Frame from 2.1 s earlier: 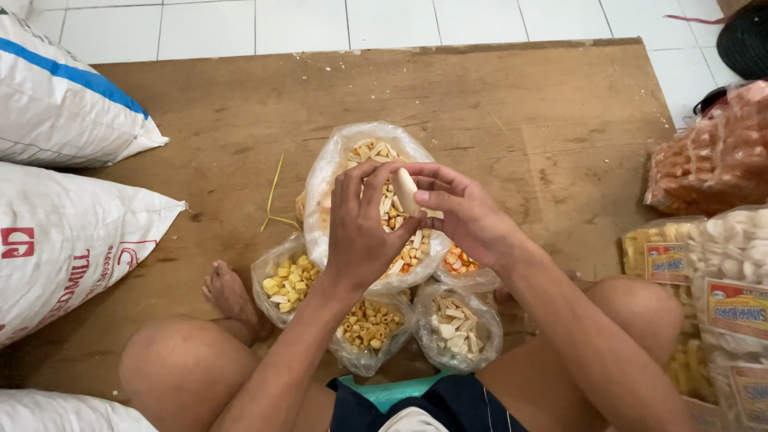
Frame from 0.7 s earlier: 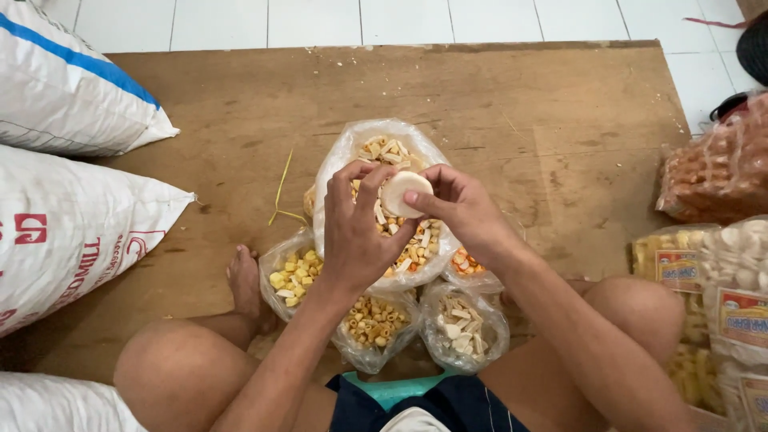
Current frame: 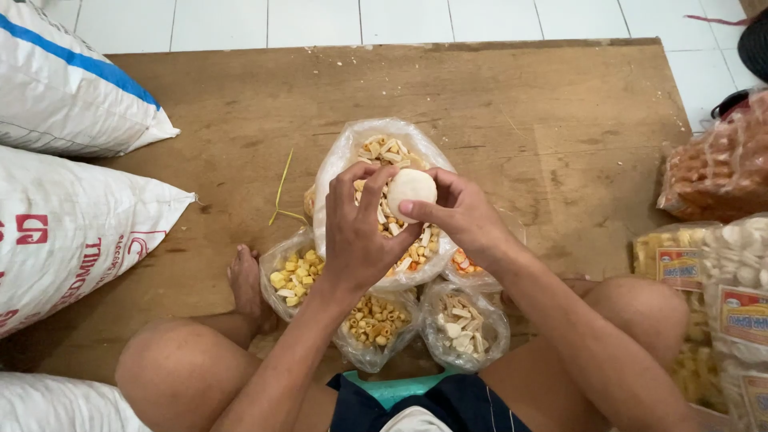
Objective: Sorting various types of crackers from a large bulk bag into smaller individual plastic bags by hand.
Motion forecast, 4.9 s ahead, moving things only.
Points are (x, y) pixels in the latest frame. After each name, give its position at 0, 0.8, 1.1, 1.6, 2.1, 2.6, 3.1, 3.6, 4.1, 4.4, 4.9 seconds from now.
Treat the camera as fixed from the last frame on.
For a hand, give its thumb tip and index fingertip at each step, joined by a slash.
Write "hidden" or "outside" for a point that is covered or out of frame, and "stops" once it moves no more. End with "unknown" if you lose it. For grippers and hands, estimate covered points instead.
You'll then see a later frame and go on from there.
round white cracker: (412, 193) (404, 184) (401, 185) (402, 192) (417, 199) (449, 309) (466, 331) stops
left hand: (419, 214)/(394, 168) (412, 204)/(390, 164) (415, 203)/(384, 164) (411, 208)/(388, 171) (406, 234)/(392, 174) (354, 283)/(346, 222) (363, 280)/(356, 233) (368, 270)/(362, 227) (366, 271)/(360, 231) (363, 275)/(355, 234) (354, 276)/(344, 236)
right hand: (400, 217)/(404, 187) (408, 189)/(402, 188) (423, 171)/(400, 187) (399, 208)/(403, 171) (433, 193)/(430, 185) (445, 292)/(441, 288) (439, 275)/(434, 265) (395, 247)/(392, 236) (397, 206)/(391, 199) (371, 225)/(378, 202) (386, 219)/(386, 210)

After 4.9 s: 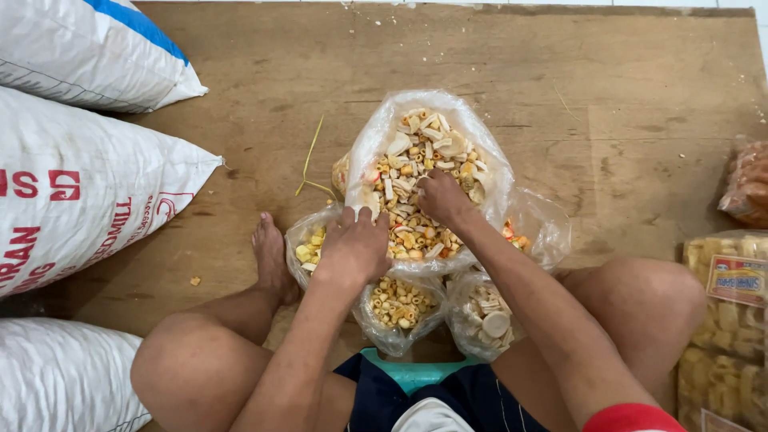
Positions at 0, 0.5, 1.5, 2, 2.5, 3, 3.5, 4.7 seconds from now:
bunch of white cracker sticks: hidden (430, 188) (489, 222) (512, 239) hidden hidden hidden hidden
left hand: (389, 264)/(380, 220) (389, 268)/(382, 223) (496, 255)/(489, 199) (504, 263)/(512, 229) (503, 391)/(502, 324) (428, 295)/(428, 268) (410, 258)/(414, 241) (398, 216)/(390, 201)
right hand: (420, 201)/(420, 191) (427, 199)/(423, 187) (490, 231)/(489, 206) (512, 242)/(514, 225) (517, 345)/(512, 326) (474, 257)/(468, 241) (441, 223)/(441, 219) (421, 207)/(419, 207)

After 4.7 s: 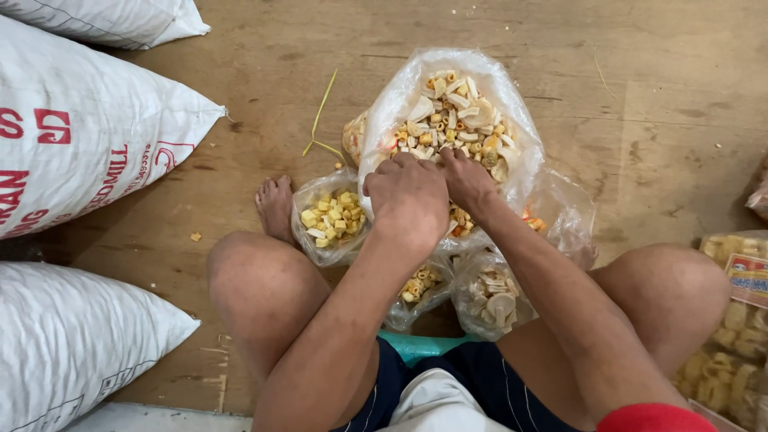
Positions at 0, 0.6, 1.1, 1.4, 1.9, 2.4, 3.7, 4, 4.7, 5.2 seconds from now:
white cracker stick: hidden hidden hidden hidden hidden (504, 189) (486, 224) (519, 248) hidden hidden
left hand: (425, 190)/(416, 171) (424, 192)/(414, 179) (478, 221)/(512, 168) (495, 210)/(539, 173) (502, 206)/(541, 185) (492, 201)/(522, 168) (481, 241)/(492, 205) (514, 265)/(524, 224) (418, 272)/(422, 230) (425, 255)/(424, 209)
right hand: (443, 179)/(441, 178) (447, 176)/(452, 173) (497, 179)/(495, 184) (503, 189)/(502, 184) (503, 200)/(500, 199) (506, 196)/(506, 190) (515, 293)/(508, 285) (527, 268)/(510, 247) (518, 302)/(515, 285) (490, 188)/(485, 181)

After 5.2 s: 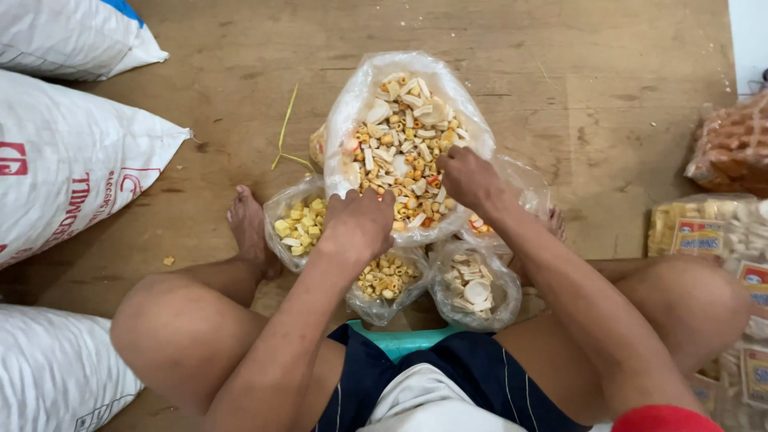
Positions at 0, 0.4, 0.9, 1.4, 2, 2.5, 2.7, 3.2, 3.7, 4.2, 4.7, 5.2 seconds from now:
white cracker stick: hidden hidden hidden (435, 168) (458, 173) (462, 181) (465, 179) (450, 190) (445, 213) (450, 214) (451, 214) (459, 209)
left hand: (389, 245)/(384, 202) (385, 232)/(377, 200) (380, 242)/(374, 208) (442, 226)/(421, 172) (464, 189)/(439, 168) (468, 177)/(451, 168) (459, 173)/(447, 164) (436, 186)/(429, 176) (434, 201)/(433, 176) (449, 201)/(440, 179) (456, 204)/(439, 175) (465, 198)/(454, 191)
right hand: (448, 180)/(443, 174) (438, 193)/(441, 187) (436, 188)/(440, 185) (442, 175)/(448, 170) (468, 179)/(476, 175) (471, 193)/(474, 183) (477, 192)/(480, 181) (465, 202)/(467, 194) (447, 234)/(448, 199) (451, 237)/(448, 187) (452, 235)/(450, 186) (458, 228)/(459, 184)

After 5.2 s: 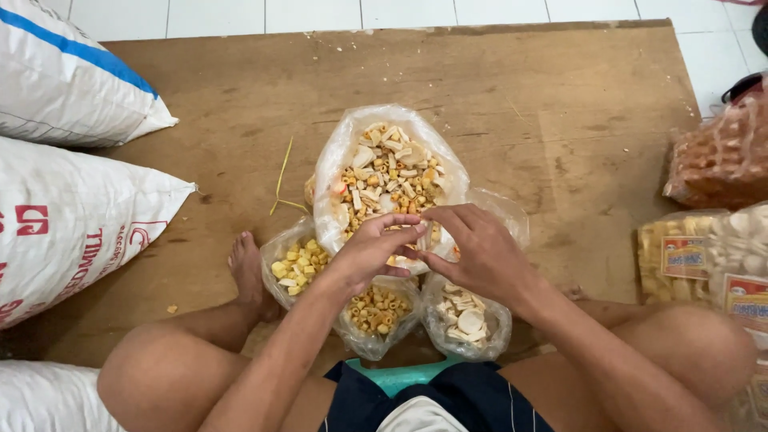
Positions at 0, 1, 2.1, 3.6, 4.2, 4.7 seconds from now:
left hand: (425, 225)/(421, 221) (416, 224)/(417, 224) (424, 220)/(425, 211) (383, 188)/(376, 175) (386, 174)/(382, 167) (381, 199)/(372, 186)
right hand: (424, 254)/(420, 214) (408, 250)/(415, 222) (419, 238)/(424, 206) (457, 265)/(446, 247) (434, 202)/(438, 191) (432, 199)/(420, 182)

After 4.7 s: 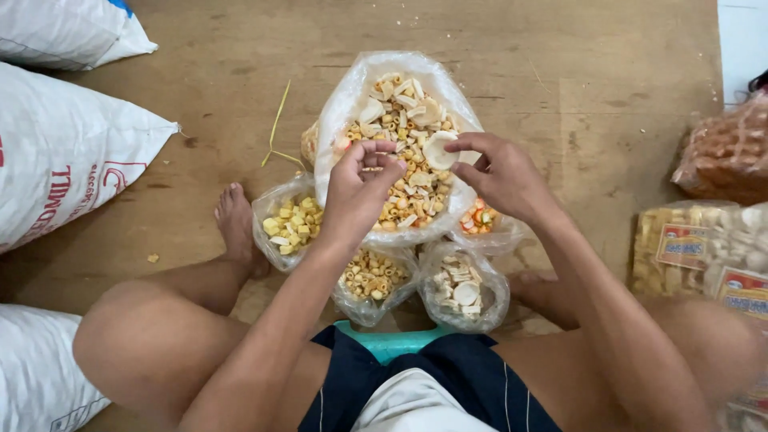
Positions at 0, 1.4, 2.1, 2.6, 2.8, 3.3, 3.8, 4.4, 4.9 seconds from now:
round white cracker: (440, 150) (464, 294) stops
left hand: (404, 165)/(393, 148) (390, 133)/(392, 145) (406, 128)/(400, 127) (401, 128)/(397, 126) (402, 128)/(398, 125) (404, 128)/(401, 126) (392, 126)/(391, 126) (374, 131)/(374, 130) (370, 132)/(371, 132)
right hand: (456, 169)/(444, 148) (477, 232)/(475, 218) (415, 169)/(409, 146) (431, 168)/(423, 155) (426, 174)/(419, 154) (424, 171)/(418, 156) (408, 170)/(398, 155) (409, 168)/(402, 161) (409, 168)/(398, 162)

